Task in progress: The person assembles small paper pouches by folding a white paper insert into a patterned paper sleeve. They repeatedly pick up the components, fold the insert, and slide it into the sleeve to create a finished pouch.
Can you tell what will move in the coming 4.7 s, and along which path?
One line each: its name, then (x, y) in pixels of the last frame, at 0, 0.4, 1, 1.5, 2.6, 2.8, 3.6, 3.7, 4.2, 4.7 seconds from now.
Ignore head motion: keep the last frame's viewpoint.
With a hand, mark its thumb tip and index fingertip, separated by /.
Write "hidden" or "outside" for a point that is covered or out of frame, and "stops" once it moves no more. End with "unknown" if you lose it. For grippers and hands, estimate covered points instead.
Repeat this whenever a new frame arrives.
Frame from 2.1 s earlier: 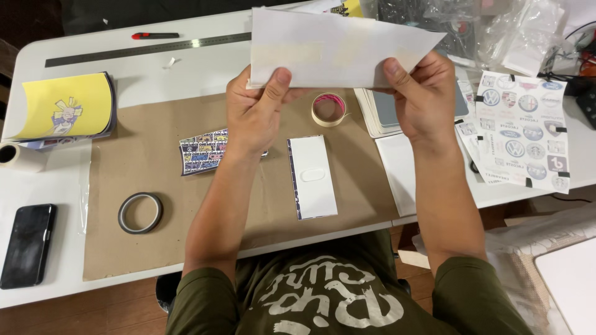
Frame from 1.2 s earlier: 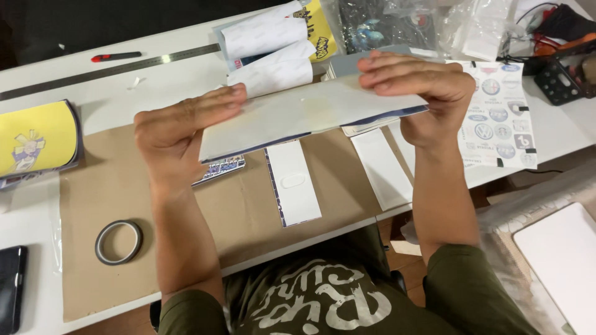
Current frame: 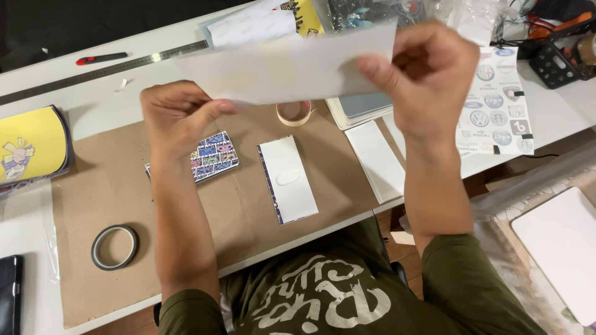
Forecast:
taped white paper packet: (291, 69) (295, 44) (313, 52) (309, 49) (293, 99) (322, 102) (382, 124) (388, 128) (398, 138) (481, 118)
left hand: (232, 102)/(220, 107) (224, 90)/(222, 64) (289, 118)/(267, 97) (248, 110)/(240, 92) (255, 110)/(247, 91) (282, 110)/(277, 99) (361, 116)/(362, 108) (361, 114)/(367, 111) (380, 106)/(385, 109) (354, 110)/(350, 104)
right hand: (363, 62)/(385, 48) (365, 25)/(375, 22) (359, 37)/(359, 31) (373, 30)/(371, 29) (328, 88)/(344, 73) (340, 104)/(353, 74) (394, 115)/(401, 116) (397, 120)/(405, 118) (411, 142)/(420, 127) (489, 131)/(492, 129)

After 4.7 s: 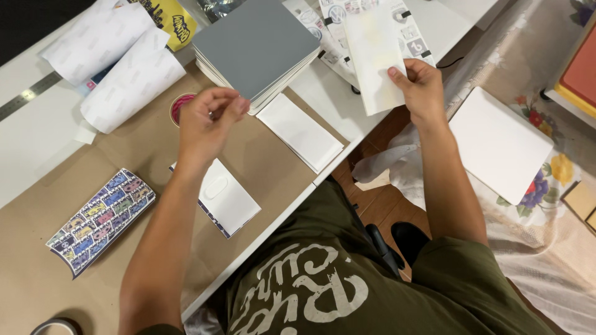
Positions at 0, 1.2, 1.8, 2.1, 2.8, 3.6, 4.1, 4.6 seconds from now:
taped white paper packet: (376, 58) (352, 90) stops
white insert with oval cutout: (220, 193) (220, 193) (204, 192) (198, 178) (82, 86) (142, 151) (154, 145) (32, 105)
anime character printed sheet: (212, 219) (212, 219) (181, 213) (177, 209) outside outside outside outside
left hand: (244, 100)/(239, 94) (170, 194)/(167, 167) (194, 196)/(159, 182) (182, 182)/(163, 174) outside outside/(30, 168) (55, 172)/(79, 176) outside
right hand: (387, 67)/(390, 65) (298, 154)/(312, 107) (205, 205)/(203, 142) (198, 174)/(196, 147) (113, 75)/(102, 63) (68, 100)/(58, 92) (43, 58)/(50, 72) (64, 100)/(53, 66)

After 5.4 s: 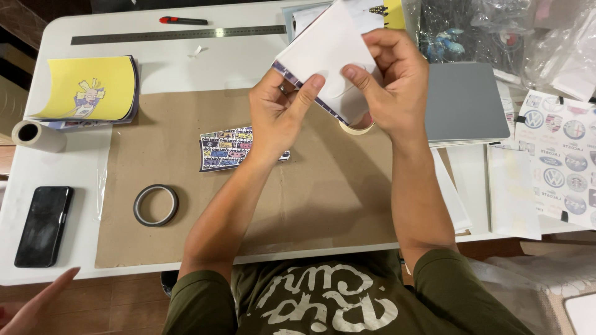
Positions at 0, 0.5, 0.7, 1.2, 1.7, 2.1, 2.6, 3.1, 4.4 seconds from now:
white insert with oval cutout: (331, 63) (307, 49) (319, 53) (295, 63) (285, 84) (277, 90) (278, 93) (278, 84) (155, 118)
anime character printed sheet: (291, 77) (247, 69) (366, 28) (335, 32) (321, 54) (305, 59) (291, 61) (281, 51) (186, 134)
left hand: (318, 79)/(313, 61) (278, 62)/(266, 48) (255, 52)/(252, 47) (232, 54)/(227, 53) (225, 79)/(218, 74) (223, 95)/(215, 81) (236, 104)/(217, 86) (237, 109)/(232, 91) (158, 130)/(154, 127)
right hand: (344, 67)/(364, 43) (350, 67)/(364, 46) (360, 59)/(370, 48) (350, 73)/(376, 14) (339, 85)/(356, 49) (330, 85)/(346, 59) (332, 77)/(342, 60) (332, 71)/(345, 52) (273, 138)/(270, 117)

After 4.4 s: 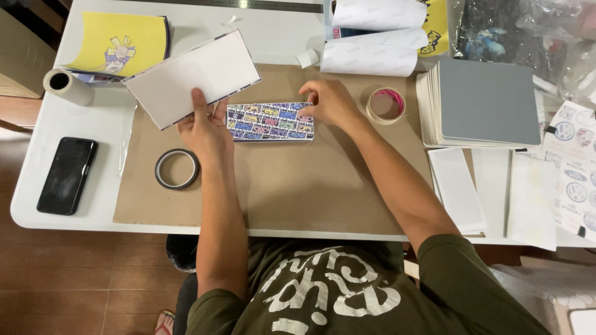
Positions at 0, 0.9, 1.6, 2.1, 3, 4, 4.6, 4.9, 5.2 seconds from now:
white insert with oval cutout: (192, 79) (280, 88) hidden hidden hidden hidden hidden hidden hidden
anime character printed sheet: (219, 100) (292, 113) (276, 116) (256, 92) (321, 105) (295, 104) (306, 86) (313, 75) (318, 66)
colorful car patterned sheet: (269, 122) (311, 25) (294, 85) (304, 87) (335, 82) (325, 83) (324, 86) (320, 89) (321, 97)
left hand: (193, 91)/(189, 88) (276, 95)/(271, 128) (300, 106)/(300, 101) (308, 115)/(316, 113) (330, 124)/(309, 147) (318, 117)/(325, 110) (317, 120)/(326, 104) (321, 127)/(320, 126) (306, 118)/(307, 121)
right hand: (300, 117)/(300, 96) (350, 71)/(339, 77) (319, 121)/(319, 95) (326, 114)/(331, 91) (350, 125)/(350, 90) (326, 138)/(349, 79) (323, 141)/(349, 84) (321, 140)/(348, 89) (367, 110)/(396, 71)

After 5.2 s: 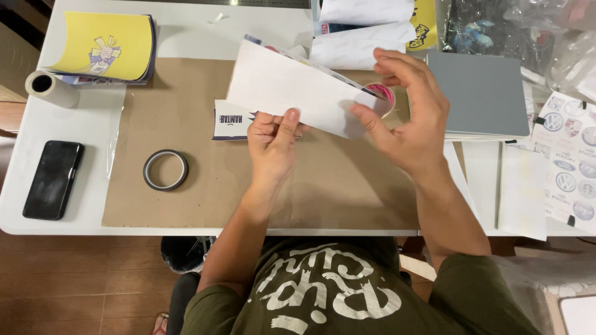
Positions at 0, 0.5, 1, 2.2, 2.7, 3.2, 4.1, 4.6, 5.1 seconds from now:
anime character printed sheet: (303, 61) (284, 88) (312, 120) (350, 169) (347, 166) (346, 163) (379, 148) (373, 121) (311, 120)
colorful car patterned sheet: (303, 91) (285, 100) (311, 132) (401, 179) (388, 202) (389, 199) (397, 167) (370, 127) (344, 95)
left hand: (293, 114)/(294, 117) (299, 108)/(302, 100) (301, 120)/(305, 116) (325, 144)/(325, 152) (319, 140)/(319, 145) (315, 142)/(317, 147) (331, 157)/(346, 140) (350, 134)/(356, 122) (339, 81)/(334, 92)
right hand: (350, 103)/(378, 63) (380, 102)/(378, 101) (375, 121)/(387, 99) (412, 136)/(410, 143) (414, 137)/(399, 150) (405, 143)/(404, 147) (379, 132)/(374, 123) (360, 131)/(365, 119) (366, 102)/(370, 96)

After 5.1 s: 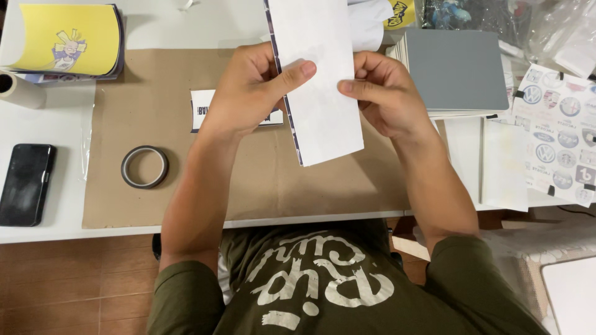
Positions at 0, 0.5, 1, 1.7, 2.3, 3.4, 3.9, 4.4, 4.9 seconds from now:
anime character printed sheet: (287, 107) (274, 87) (282, 88) (283, 87) (287, 86) (290, 85) stops
colorful car patterned sheet: (319, 79) (295, 50) (302, 49) (302, 48) (301, 49) (294, 46) stops
left hand: (311, 65)/(307, 77) (285, 38)/(281, 45) (288, 37)/(289, 40) (290, 39)/(294, 39) (290, 37)/(294, 43) (284, 36)/(287, 50) (282, 34)/(283, 52) (282, 35)/(284, 52) (281, 39)/(286, 56)
right hand: (341, 86)/(345, 79) (351, 116)/(342, 64) (339, 108)/(349, 58) (338, 107)/(348, 65) (342, 103)/(350, 79) (344, 86)/(346, 76) (345, 87)/(344, 72) (344, 80)/(345, 78) (345, 73)/(349, 86)

